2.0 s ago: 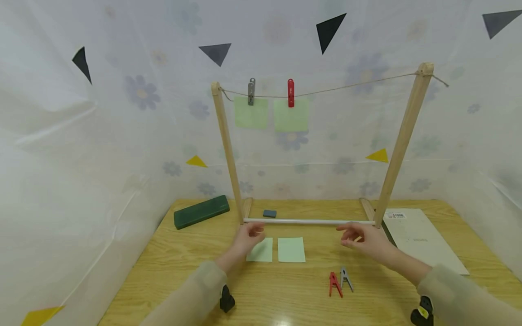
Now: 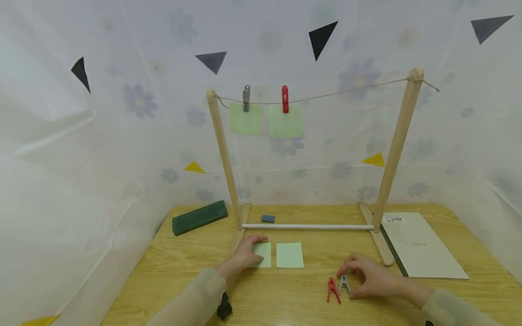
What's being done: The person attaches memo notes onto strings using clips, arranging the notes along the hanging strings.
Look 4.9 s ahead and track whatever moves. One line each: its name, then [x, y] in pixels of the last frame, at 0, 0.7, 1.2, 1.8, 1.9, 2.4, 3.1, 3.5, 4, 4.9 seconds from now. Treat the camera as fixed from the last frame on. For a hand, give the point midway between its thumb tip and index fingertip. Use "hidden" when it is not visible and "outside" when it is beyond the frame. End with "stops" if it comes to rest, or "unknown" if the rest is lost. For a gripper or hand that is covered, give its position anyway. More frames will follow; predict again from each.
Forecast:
light green memo note: [260, 255] [260, 257] [260, 257] [256, 262] [256, 262] [265, 264] [277, 256] [289, 245] [298, 225] [315, 201]
gray clothespin: [344, 285] [346, 284] [350, 284] [351, 284] [351, 282] [347, 269] [352, 252] [353, 236] [353, 219] [353, 175]
left hand: [267, 250] [269, 253] [268, 252] [268, 251] [267, 250] [270, 249] [280, 240] [288, 228] [293, 211] [307, 189]
right hand: [346, 286] [347, 289] [349, 289] [348, 287] [347, 286] [346, 269] [349, 244] [354, 230] [355, 212] [360, 166]

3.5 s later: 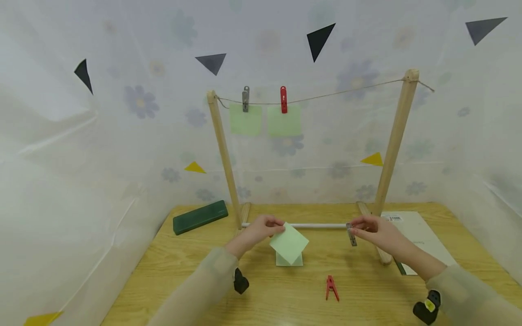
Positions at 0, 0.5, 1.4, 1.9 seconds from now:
light green memo note: [289, 244] [297, 224] [313, 200] [318, 180]
gray clothespin: [352, 235] [351, 218] [351, 174] [350, 145]
left hand: [288, 227] [292, 210] [306, 188] [309, 169]
right hand: [352, 228] [353, 210] [357, 165] [358, 137]

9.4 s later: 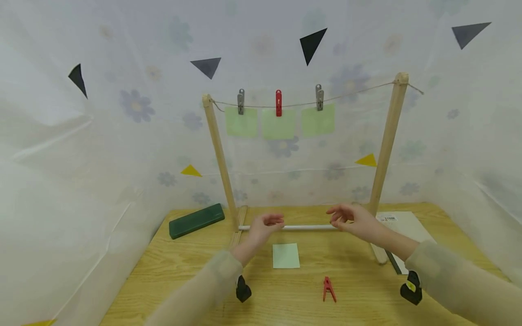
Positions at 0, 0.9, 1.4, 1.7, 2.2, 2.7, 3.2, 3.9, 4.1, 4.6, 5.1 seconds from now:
light green memo note: [285, 255] [285, 255] [285, 255] [285, 255] [285, 255] [286, 256] [286, 256] [285, 255] [287, 255] [297, 251] [309, 245]
red clothespin: [328, 288] [328, 288] [328, 288] [328, 288] [328, 288] [329, 290] [330, 286] [337, 273] [340, 269] [343, 253] [350, 236]
left hand: [287, 220] [282, 243] [282, 247] [283, 249] [283, 253] [283, 254] [283, 254] [282, 250] [283, 249] [293, 243] [305, 236]
right hand: [332, 218] [327, 263] [328, 279] [329, 285] [329, 295] [330, 299] [330, 298] [334, 280] [337, 273] [343, 257] [351, 237]

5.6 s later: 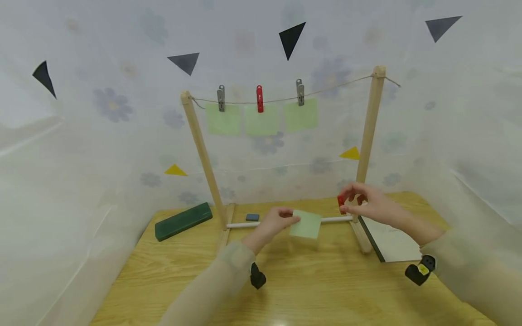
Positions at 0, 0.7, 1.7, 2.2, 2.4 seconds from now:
light green memo note: [305, 225] [322, 188] [337, 154] [341, 136] [339, 132]
red clothespin: [342, 205] [350, 155] [355, 105] [353, 86] [351, 81]
left hand: [301, 215] [316, 179] [325, 148] [327, 132] [326, 127]
right hand: [342, 204] [353, 153] [360, 99] [359, 79] [356, 73]

